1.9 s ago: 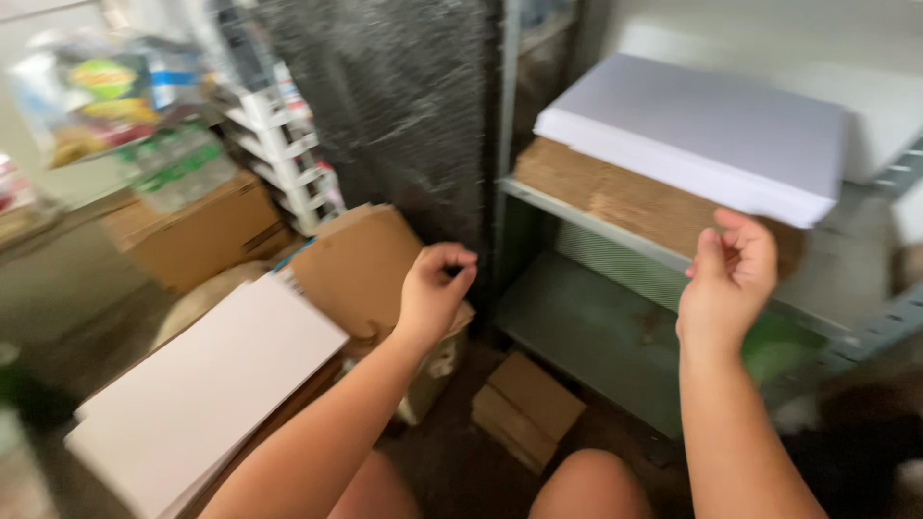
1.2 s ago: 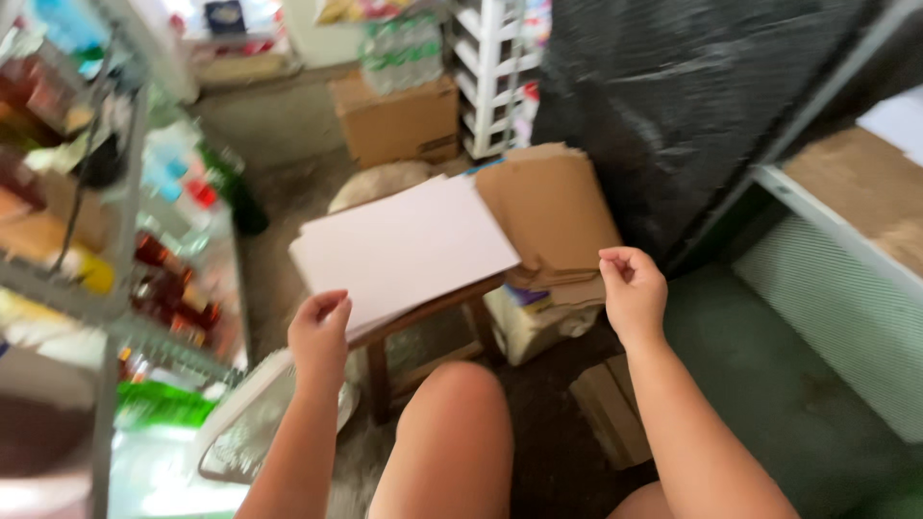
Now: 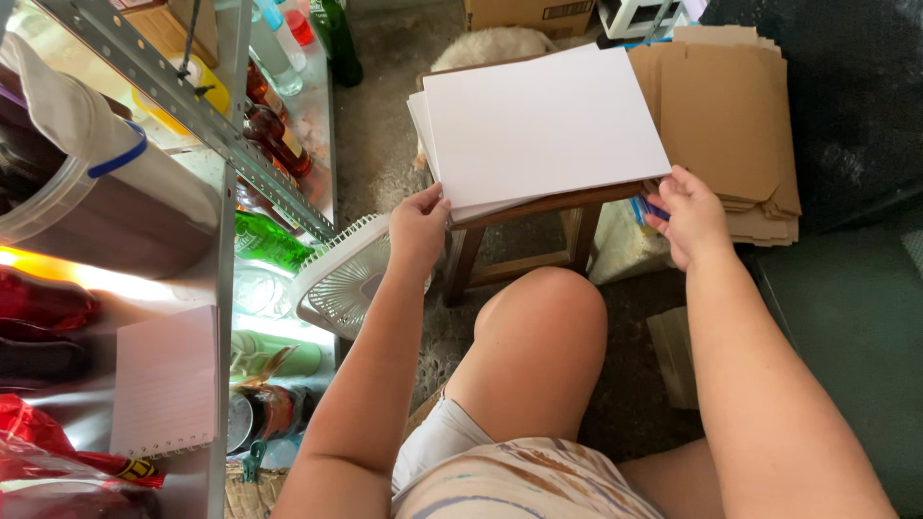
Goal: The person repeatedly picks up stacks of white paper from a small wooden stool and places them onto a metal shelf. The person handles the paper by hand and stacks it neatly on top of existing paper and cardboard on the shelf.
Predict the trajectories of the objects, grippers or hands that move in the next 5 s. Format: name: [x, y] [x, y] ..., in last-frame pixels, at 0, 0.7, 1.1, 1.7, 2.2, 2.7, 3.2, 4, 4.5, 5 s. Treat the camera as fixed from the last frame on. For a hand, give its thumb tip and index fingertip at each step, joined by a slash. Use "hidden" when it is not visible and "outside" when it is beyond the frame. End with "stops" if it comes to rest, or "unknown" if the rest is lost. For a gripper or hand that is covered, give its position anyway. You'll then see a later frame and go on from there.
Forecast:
left hand: [448, 209]/[441, 194] [448, 206]/[427, 197] [465, 205]/[439, 174] [469, 206]/[454, 178] [466, 205]/[452, 178] [466, 202]/[451, 178] [466, 204]/[451, 178] [468, 205]/[453, 180] [467, 207]/[451, 180] [466, 205]/[425, 172]
right hand: [663, 185]/[676, 169] [657, 191]/[676, 189] [654, 204]/[653, 184] [597, 233]/[610, 186] [599, 238]/[611, 188] [599, 239]/[611, 186] [599, 240]/[612, 188] [585, 230]/[613, 189] [625, 190]/[659, 174] [645, 194]/[660, 185]

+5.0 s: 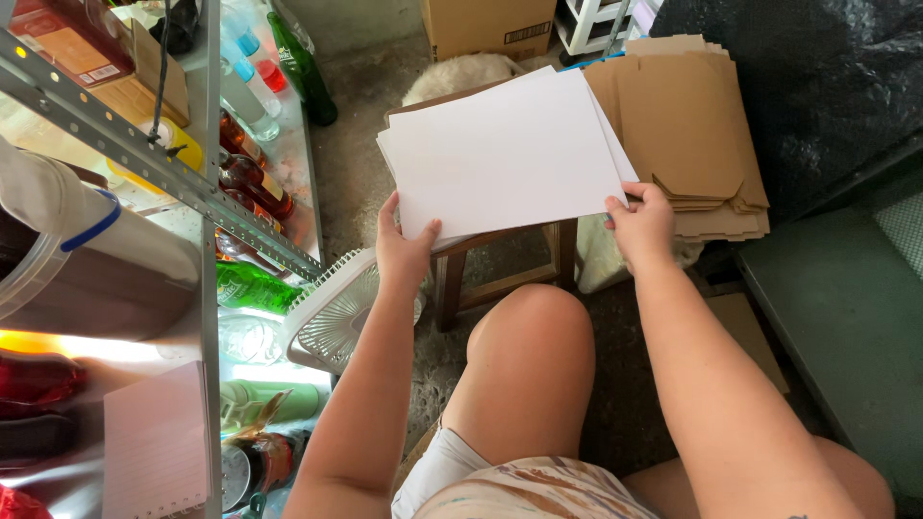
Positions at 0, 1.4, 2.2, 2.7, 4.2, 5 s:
thin stack of white paper: [500, 157] [629, 94] outside outside outside outside
left hand: [438, 232]/[395, 204] [479, 164]/[461, 129] outside outside outside [898, 200]/[875, 156]
right hand: [610, 203]/[624, 192] [773, 194]/[779, 177] outside outside outside outside

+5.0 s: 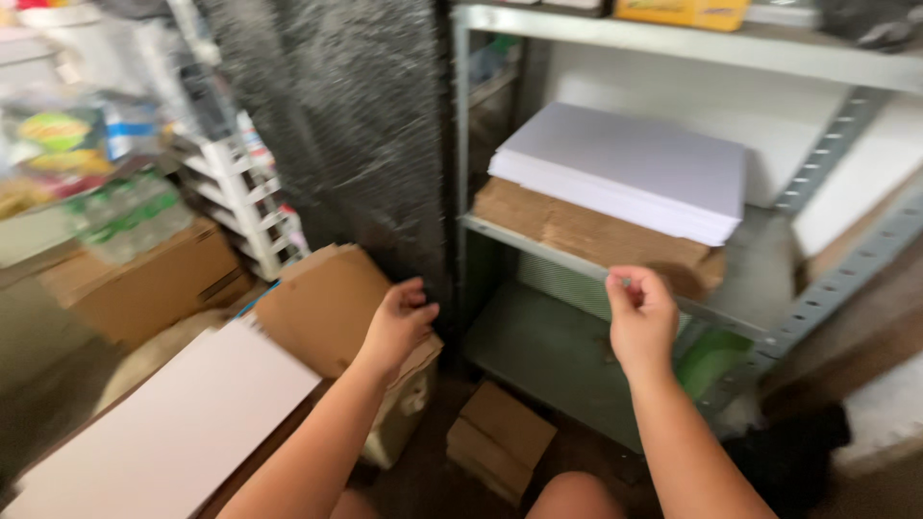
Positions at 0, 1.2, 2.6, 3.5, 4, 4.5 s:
thin stack of white paper: [173, 430] [173, 430] [175, 445] stops
left hand: [440, 318]/[421, 296] outside outside outside outside outside
right hand: [612, 288]/[617, 280] [295, 411]/[311, 380] [320, 414]/[319, 398] [305, 428]/[301, 407] [300, 433]/[300, 411] [298, 435]/[297, 413]

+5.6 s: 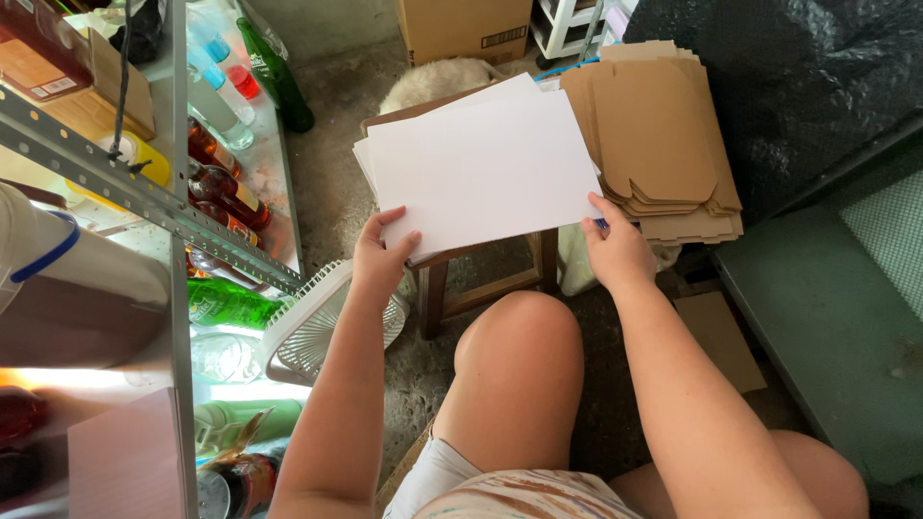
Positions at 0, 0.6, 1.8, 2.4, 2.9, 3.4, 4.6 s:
thin stack of white paper: [482, 174] [482, 174] [485, 170] [528, 154] [779, 162] outside outside
left hand: [418, 243]/[404, 220] [415, 244]/[403, 219] [398, 247]/[377, 223] [407, 227]/[392, 202] [584, 210]/[576, 158] outside outside
right hand: [589, 229]/[592, 207] [589, 229]/[592, 207] [600, 211]/[602, 198] [664, 219]/[665, 204] outside outside outside

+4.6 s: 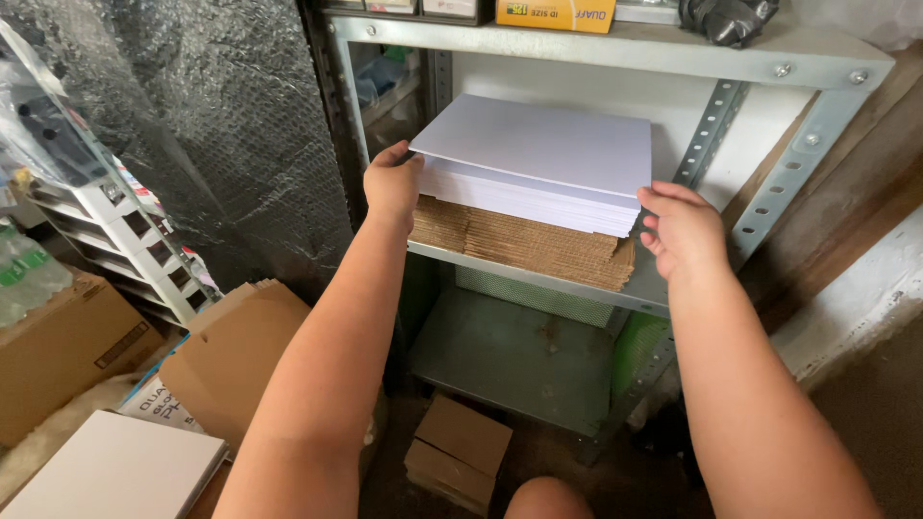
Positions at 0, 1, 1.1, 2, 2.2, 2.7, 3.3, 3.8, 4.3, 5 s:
thin stack of white paper: [539, 141] [535, 151] [508, 150] [508, 150] hidden hidden hidden hidden hidden hidden
thin stack of white paper: [115, 476] [115, 476] [115, 476] [115, 476] [115, 476] [115, 476] [115, 476] [105, 508] [114, 505] [91, 517]
left hand: [425, 157]/[408, 145] [427, 171]/[412, 167] [425, 174]/[399, 164] outside outside outside outside outside outside outside
right hand: [635, 196]/[654, 192] [632, 206]/[643, 202] [649, 201]/[664, 197] [378, 365]/[376, 357] [308, 416]/[304, 411] [185, 486]/[191, 450] [193, 471]/[206, 446] [189, 470]/[202, 436] [194, 430]/[193, 426] outside

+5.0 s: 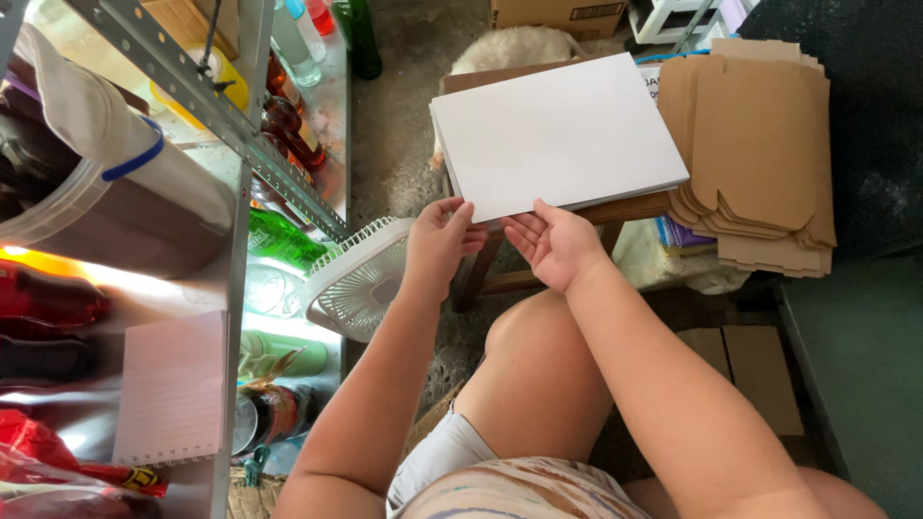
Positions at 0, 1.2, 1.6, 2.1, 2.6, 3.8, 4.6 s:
thin stack of white paper: [555, 137] [558, 146] [557, 158] stops
left hand: [467, 210]/[464, 210] [473, 221]/[441, 184] [469, 216]/[443, 188] [476, 214]/[460, 180] [478, 216]/[463, 182] [477, 216]/[460, 181] [468, 225]/[451, 206]
right hand: [540, 204]/[523, 216] [650, 200]/[670, 203] [655, 226]/[680, 217] [676, 224]/[671, 213] [681, 233]/[676, 217] [679, 236]/[675, 217] [665, 218]/[666, 211]

